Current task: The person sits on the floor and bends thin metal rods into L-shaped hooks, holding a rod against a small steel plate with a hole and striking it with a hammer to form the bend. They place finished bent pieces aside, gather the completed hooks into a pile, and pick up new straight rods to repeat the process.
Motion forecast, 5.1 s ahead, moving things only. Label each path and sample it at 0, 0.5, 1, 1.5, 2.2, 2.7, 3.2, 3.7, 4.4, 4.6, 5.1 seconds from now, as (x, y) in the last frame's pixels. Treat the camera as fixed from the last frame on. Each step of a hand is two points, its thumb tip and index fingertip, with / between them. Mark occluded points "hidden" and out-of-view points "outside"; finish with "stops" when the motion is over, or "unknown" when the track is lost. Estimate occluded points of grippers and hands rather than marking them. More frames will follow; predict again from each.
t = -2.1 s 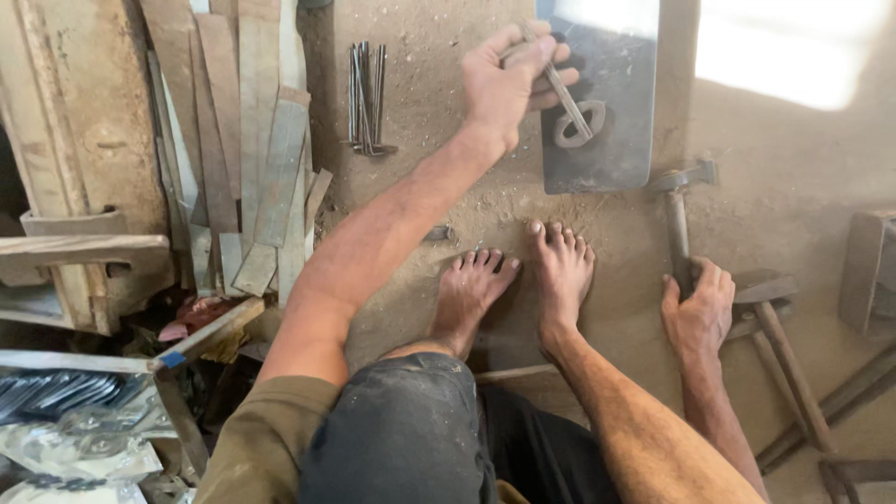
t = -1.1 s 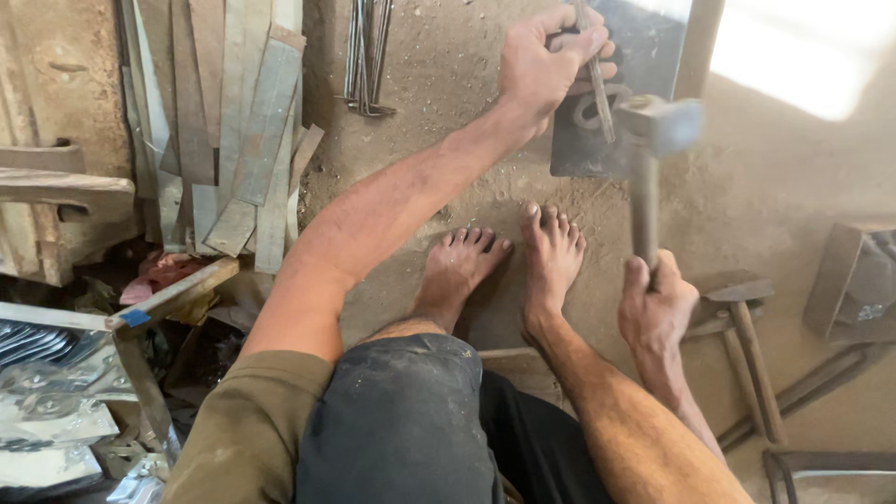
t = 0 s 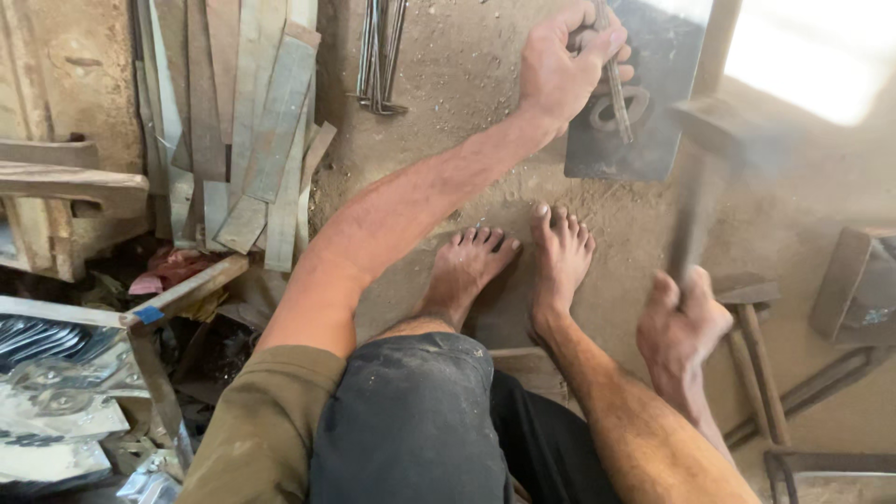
wooden-handled hammer: (707, 175) (799, 398) (698, 151) (824, 424) (814, 380) (677, 148) (807, 381) (663, 157) (675, 151) (762, 297) (657, 160)
bunch of thin metal rods: (615, 81) (618, 86) (616, 78) (618, 87) (619, 88) (621, 81) (624, 87) (630, 65) (628, 72) (623, 79) (629, 67)
left hand: (619, 29)/(618, 35) (617, 39)/(617, 34) (623, 33)/(622, 30) (624, 38)/(625, 36) (628, 46)/(627, 41) (632, 52)/(627, 54) (634, 61)/(635, 46) (637, 62)/(626, 64) (638, 64)/(625, 61) (636, 67)/(631, 54) (644, 70)/(634, 63)
right hand: (545, 234)/(548, 208) (547, 230)/(549, 212) (548, 230)/(550, 206) (548, 235)/(548, 208) (547, 232)/(548, 209) (549, 234)/(549, 208) (547, 231)/(549, 209) (547, 234)/(549, 208) (545, 232)/(547, 208) (547, 235)/(548, 209) (637, 247)/(651, 263)

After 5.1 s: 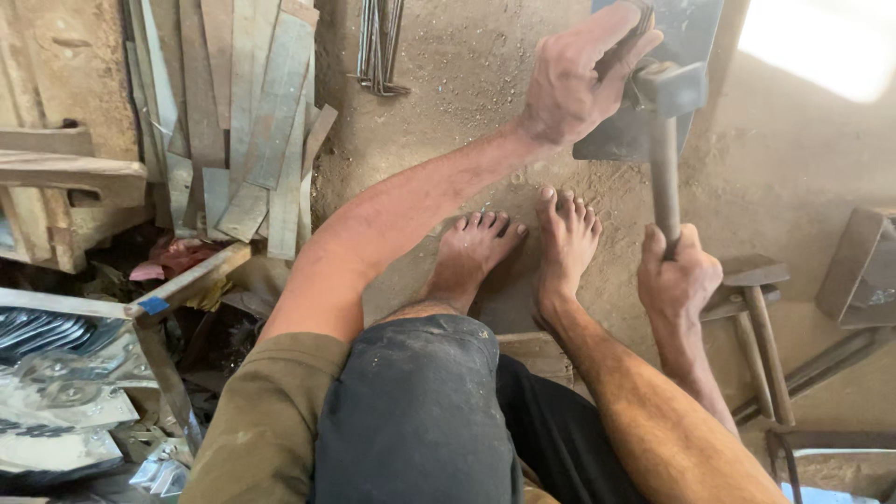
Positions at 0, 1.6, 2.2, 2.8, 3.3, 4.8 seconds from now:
wooden-handled hammer: (665, 140) (691, 91) (752, 125) (731, 174) (725, 177) (727, 166)
thick metal ring: (632, 81) (632, 81) (632, 81) (619, 77) (782, 84) (782, 84)
bunch of thin metal rods: (641, 42) hidden (638, 3) outside (617, 11) hidden
right hand: (644, 230)/(657, 246) (664, 209)/(683, 172) (695, 237)/(720, 211) (612, 119)/(630, 77) (558, 205)/(558, 184) (655, 246)/(657, 251)

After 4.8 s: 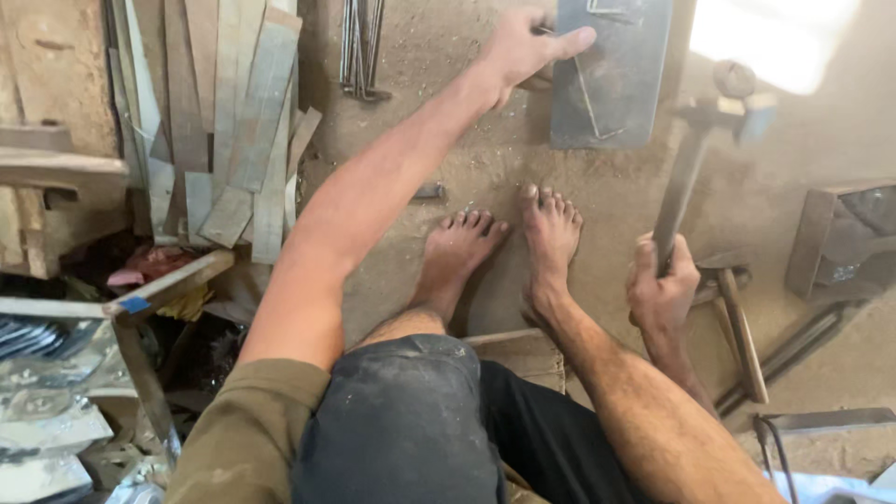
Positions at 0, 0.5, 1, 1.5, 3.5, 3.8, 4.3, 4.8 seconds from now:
wooden-handled hammer: (693, 154) (837, 283) (699, 226) (663, 186) (663, 217) (649, 206) (794, 155) (697, 191)
thin bent metal rod: (584, 91) (592, 96) (591, 94) (572, 173) hidden hidden hidden hidden
left hand: (590, 31)/(567, 16) (600, 43)/(565, 40) (593, 44)/(571, 42) (560, 161)/(557, 166) unknown
right hand: (634, 234)/(636, 240) (554, 213)/(556, 193) (542, 213)/(543, 189) (580, 198)/(577, 171) (647, 258)/(664, 248) (639, 252)/(637, 262) (568, 215)/(572, 204) (529, 220)/(530, 190)

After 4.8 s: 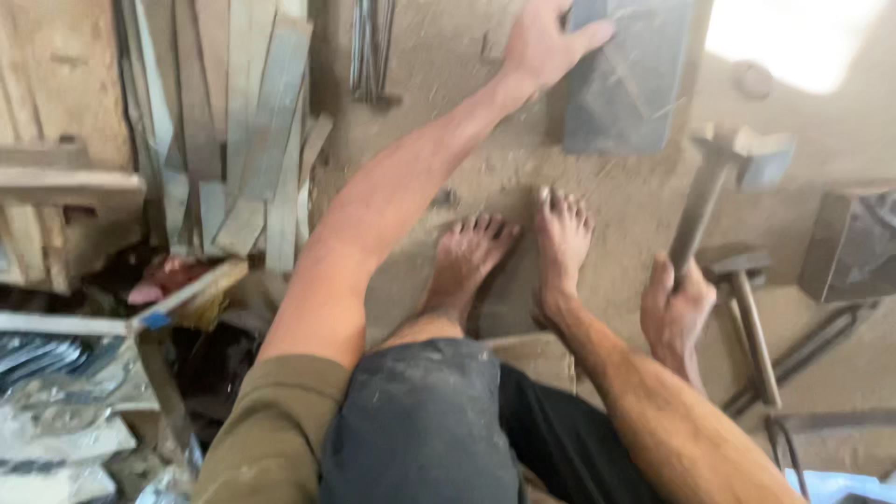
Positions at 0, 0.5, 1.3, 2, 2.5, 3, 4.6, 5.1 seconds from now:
wooden-handled hammer: (714, 189) (680, 159) (681, 214) (671, 223) (664, 230) (664, 230) (714, 175) (708, 213)
thin bent metal rod: (608, 88) (606, 93) (614, 133) (622, 176) (566, 212) hidden hidden hidden
thin bent metal rod: (615, 9) (615, 9) (615, 9) (615, 9) (615, 9) (615, 9) hidden (592, 175)
right hand: (541, 218)/(542, 188) (630, 229)/(619, 235) (558, 232)/(564, 203) (627, 198)/(625, 176) (576, 188)/(573, 174) (580, 229)/(611, 184) (546, 216)/(546, 189) (609, 206)/(605, 181)

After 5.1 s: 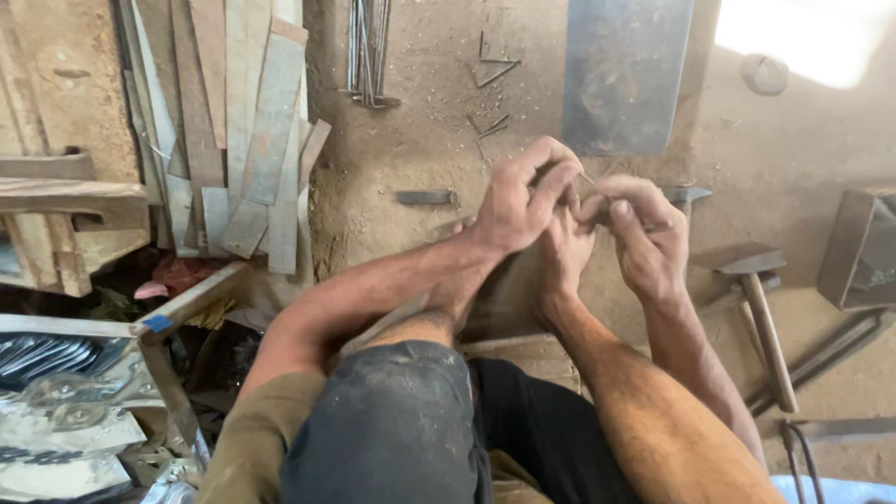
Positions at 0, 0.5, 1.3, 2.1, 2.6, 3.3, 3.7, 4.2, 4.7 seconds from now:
wooden-handled hammer: (683, 200) (683, 200) (683, 200) (703, 229) (723, 153) (669, 153) (688, 219) stops
thin bent metal rod: hidden hidden hidden (622, 59) (629, 70) (638, 65) (583, 99) (631, 194) (572, 192)
left hand: (577, 164)/(577, 175) (595, 191)/(597, 190) (526, 109)/(507, 107) (627, 35)/(610, 23) outside (640, 6)/outside (574, 51)/(570, 67) (612, 196)/(613, 203) (568, 186)/(565, 195)
right hand: (609, 210)/(605, 184) (635, 185)/(636, 168) (560, 203)/(570, 169) (677, 270)/(693, 262) (655, 238)/(652, 249) (545, 216)/(547, 187) (598, 221)/(625, 187) (628, 192)/(625, 174) (596, 173)/(593, 159)

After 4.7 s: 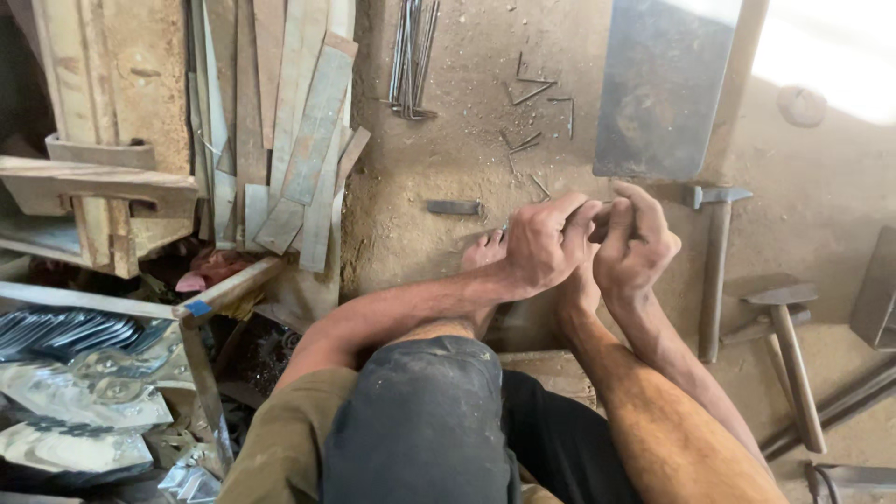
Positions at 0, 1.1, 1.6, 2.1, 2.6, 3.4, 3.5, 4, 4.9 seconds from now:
wooden-handled hammer: (718, 252) (718, 252) (725, 236) (708, 157) (811, 251) (731, 224) stops
thin bent metal rod: hidden hidden (652, 77) (654, 102) (641, 128) (617, 178) (629, 196) (613, 186) (577, 267)
left hand: (599, 203)/(596, 213) (644, 12)/outside (671, 128)/(656, 100) (668, 38)/(651, 10) unknown
right hand: (627, 192)/(625, 179) (627, 246)/(656, 215) (700, 290)/(730, 288) (666, 251)/(669, 261) (570, 235)/(572, 210) (638, 213)/(635, 183) (640, 208)/(630, 189) (633, 197)/(637, 183) (581, 269)/(569, 286)

